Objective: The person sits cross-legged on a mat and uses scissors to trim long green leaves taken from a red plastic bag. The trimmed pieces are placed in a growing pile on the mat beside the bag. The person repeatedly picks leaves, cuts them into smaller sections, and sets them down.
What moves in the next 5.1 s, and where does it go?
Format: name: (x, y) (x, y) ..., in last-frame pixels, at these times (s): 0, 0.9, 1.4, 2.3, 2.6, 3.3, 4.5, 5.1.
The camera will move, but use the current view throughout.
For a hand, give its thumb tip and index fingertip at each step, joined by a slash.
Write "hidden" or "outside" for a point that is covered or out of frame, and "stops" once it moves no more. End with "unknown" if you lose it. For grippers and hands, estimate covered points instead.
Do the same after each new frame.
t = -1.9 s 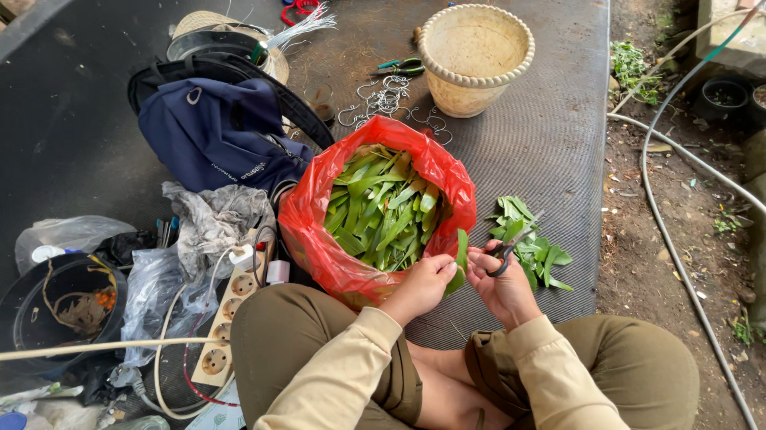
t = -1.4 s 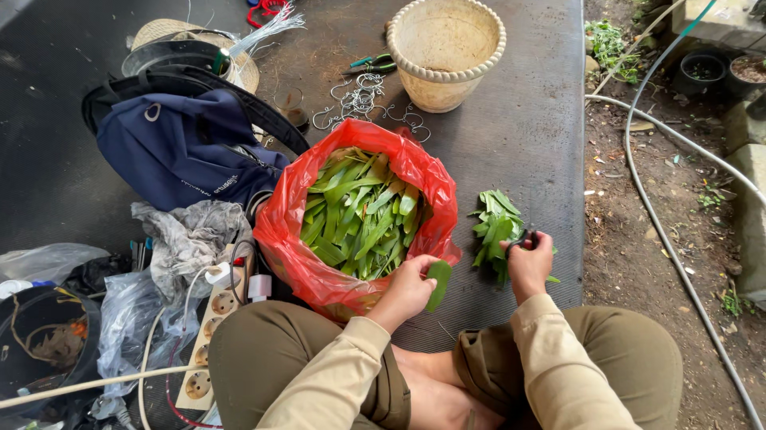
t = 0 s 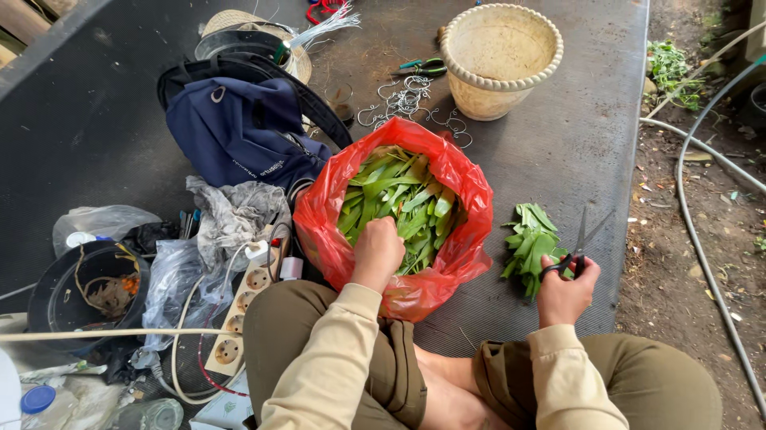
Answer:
black-handled scissors: (578, 253) (500, 278) (481, 309) (479, 301) stops
long green leaf: hidden (446, 272) (447, 275) (460, 277) (460, 278) (461, 280) (465, 280) (462, 259)
left hand: (402, 236)/(393, 231) (449, 222)/(447, 221) (452, 262)/(453, 258) (462, 267)/(461, 267) (462, 267)/(462, 266) (462, 269)/(464, 269) (466, 280)/(461, 261) (462, 259)/(463, 267)
right hand: (544, 257)/(572, 258) (465, 297)/(475, 286) (458, 320)/(462, 290) (469, 330)/(470, 329) (469, 331)/(474, 330) (466, 329)/(479, 330) (469, 324)/(477, 323) (475, 330)/(480, 329)

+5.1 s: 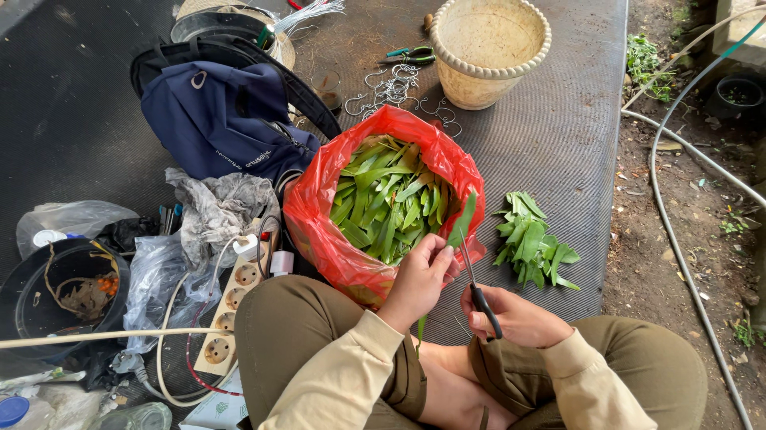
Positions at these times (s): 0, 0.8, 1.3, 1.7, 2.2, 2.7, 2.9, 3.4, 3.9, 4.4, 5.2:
long green leaf: (451, 248) (457, 254) (458, 256) (459, 258) (457, 261) (461, 257) (461, 257) (455, 245) (439, 255) (457, 266) (455, 274)
left hand: (450, 248)/(452, 256) (458, 253)/(461, 261) (459, 255)/(463, 261) (460, 257)/(465, 263) (457, 251)/(460, 261) (459, 252)/(462, 262) (458, 251)/(461, 261) (448, 248)/(452, 257) (452, 253)/(446, 245) (462, 265)/(462, 263) (462, 264)/(463, 267)
right hand: (467, 319)/(470, 318) (464, 308)/(467, 308) (463, 307)/(461, 303) (465, 307)/(455, 300) (462, 310)/(464, 307) (462, 311)/(468, 311) (462, 311)/(469, 311) (463, 325)/(472, 325) (466, 335)/(478, 332) (467, 314)/(472, 314) (465, 315)/(468, 317)

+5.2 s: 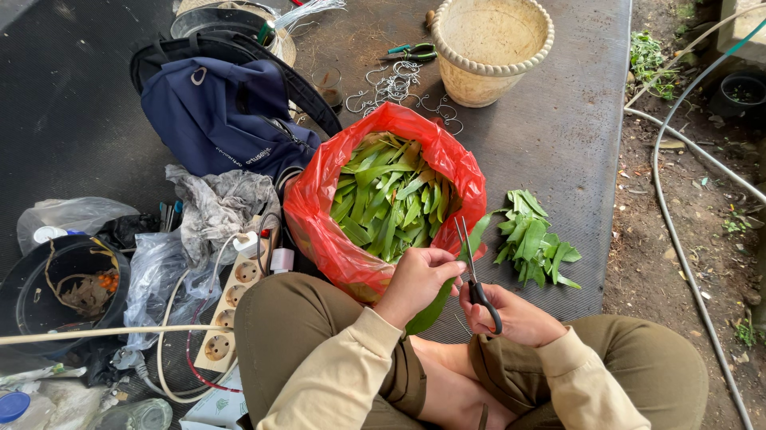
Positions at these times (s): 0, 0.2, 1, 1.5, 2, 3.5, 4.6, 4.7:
black-handled scissors: (474, 282) (474, 282) (525, 245) (491, 302) (530, 245) (519, 295) (500, 301) (500, 301)
long green leaf: (455, 272) (455, 272) (463, 263) (461, 267) (466, 266) (438, 291) (436, 302) (436, 302)
left hand: (462, 262)/(463, 266) (462, 262)/(463, 266) (463, 268)/(461, 261) (461, 261)/(463, 260) (466, 268)/(468, 262) (452, 276)/(462, 247) (458, 285)/(465, 275) (457, 285)/(464, 277)
right hand: (465, 314)/(468, 316) (464, 314)/(469, 315) (485, 261)/(503, 254) (476, 273)/(487, 270) (489, 251)/(507, 250) (518, 335)/(534, 325) (524, 333)/(512, 337) (521, 333)/(518, 337)

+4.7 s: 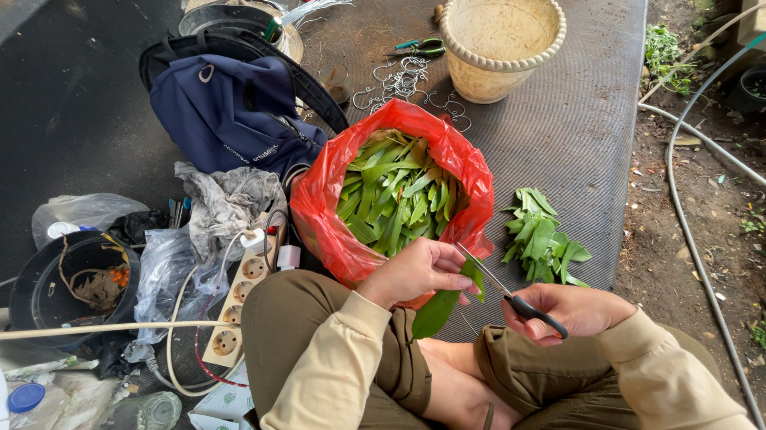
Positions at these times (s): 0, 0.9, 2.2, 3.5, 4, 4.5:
black-handled scissors: (511, 299) (508, 297) (528, 238) (505, 326) (529, 302) (488, 278)
long green leaf: hidden hidden hidden (432, 213) (433, 213) (456, 235)
left hand: (467, 282)/(475, 274) (468, 280)/(473, 269) (474, 272)/(484, 239) (431, 228)/(431, 216) (433, 225)/(435, 220) (452, 240)/(455, 239)
right hand: (532, 331)/(529, 335) (526, 331)/(532, 332) (500, 257)/(513, 257) (513, 361)/(507, 313) (531, 335)/(536, 280) (481, 293)/(475, 261)

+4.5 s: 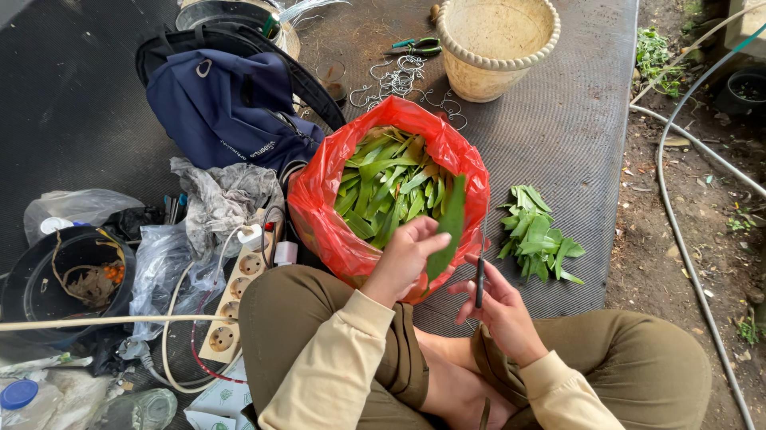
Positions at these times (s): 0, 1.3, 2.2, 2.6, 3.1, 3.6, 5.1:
long green leaf: (449, 229) (455, 237) stops
left hand: (444, 234)/(447, 233) (447, 246)/(450, 242) (449, 250)/(452, 248) (448, 249)/(451, 248) (449, 249)/(451, 247) (448, 254)/(453, 253) (454, 261)/(443, 239)
right hand: (473, 287)/(467, 256) (473, 319)/(468, 308) (475, 319)/(465, 305) (477, 318)/(469, 306) (478, 320)/(469, 306) (477, 321)/(468, 308) (471, 312)/(464, 303)

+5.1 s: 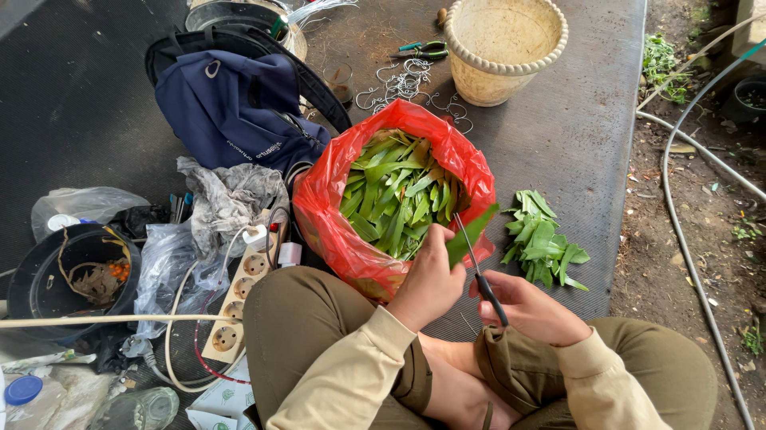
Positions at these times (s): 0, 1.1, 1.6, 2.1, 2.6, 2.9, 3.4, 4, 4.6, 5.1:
long green leaf: (462, 240) (460, 236) (460, 235) (466, 241) (466, 247) (468, 250) (474, 248) (470, 246) (473, 249) (473, 257)
left hand: (461, 259)/(450, 237) (457, 246)/(459, 250) (457, 246)/(463, 249) (461, 252)/(465, 259) (463, 257)/(468, 264) (466, 259)/(473, 262) (450, 248)/(468, 258) (459, 252)/(456, 247) (460, 257)/(450, 244) (461, 264)/(451, 249)
right hand: (477, 310)/(470, 301) (476, 315)/(468, 305) (477, 314)/(473, 306) (472, 312)/(465, 301) (471, 312)/(456, 295) (469, 311)/(455, 292) (481, 316)/(470, 300) (489, 328)/(479, 314) (492, 319)/(471, 310) (494, 318)/(475, 310)

